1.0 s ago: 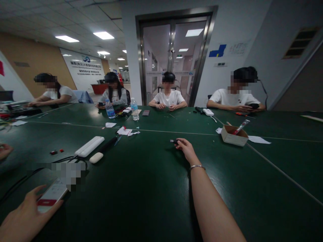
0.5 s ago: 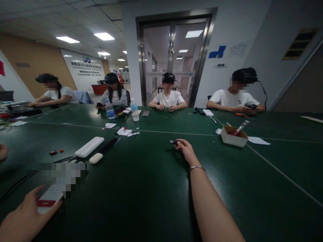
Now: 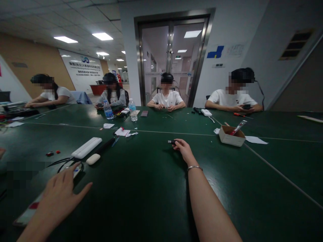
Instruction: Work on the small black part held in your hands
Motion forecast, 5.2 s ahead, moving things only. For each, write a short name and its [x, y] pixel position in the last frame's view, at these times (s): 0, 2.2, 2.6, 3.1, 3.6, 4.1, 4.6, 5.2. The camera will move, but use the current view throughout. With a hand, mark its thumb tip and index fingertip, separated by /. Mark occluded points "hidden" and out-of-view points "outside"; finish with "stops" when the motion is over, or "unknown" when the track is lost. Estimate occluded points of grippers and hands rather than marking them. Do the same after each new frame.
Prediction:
left hand: [87, 181]/[80, 163] [178, 137]/[178, 131] [169, 141]/[171, 142] [170, 141]/[169, 144] [165, 139]/[168, 146] stops

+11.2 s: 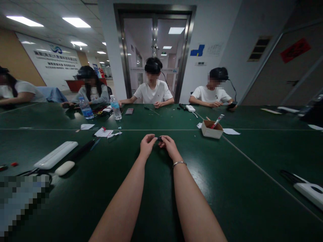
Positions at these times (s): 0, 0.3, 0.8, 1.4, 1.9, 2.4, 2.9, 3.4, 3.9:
left hand: [156, 138]/[155, 136] [157, 139]/[155, 138] [155, 137]/[154, 142] [157, 139]/[156, 137] [152, 136]/[153, 144] [150, 134]/[152, 145] [154, 138]/[154, 135] [155, 137]/[154, 141] [154, 136]/[153, 143]
right hand: [161, 137]/[160, 137] [160, 138]/[160, 138] [158, 141]/[159, 138] [161, 137]/[160, 139] [158, 142]/[157, 137] [158, 144]/[157, 137] [161, 138]/[160, 137] stops

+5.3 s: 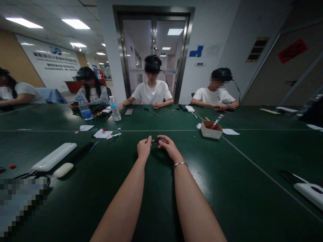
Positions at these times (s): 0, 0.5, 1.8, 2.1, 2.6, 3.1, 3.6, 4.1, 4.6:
left hand: [151, 136]/[152, 146] [152, 136]/[153, 144] [154, 139]/[154, 139] stops

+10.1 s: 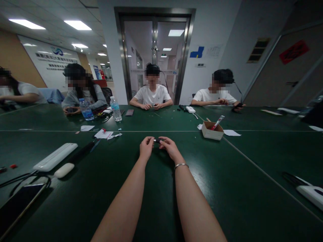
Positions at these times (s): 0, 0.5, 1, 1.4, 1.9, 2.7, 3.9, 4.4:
left hand: [153, 139]/[154, 139] [153, 139]/[155, 139] [153, 138]/[154, 138] [154, 138]/[154, 139] [154, 139]/[155, 141] [152, 137]/[153, 146] stops

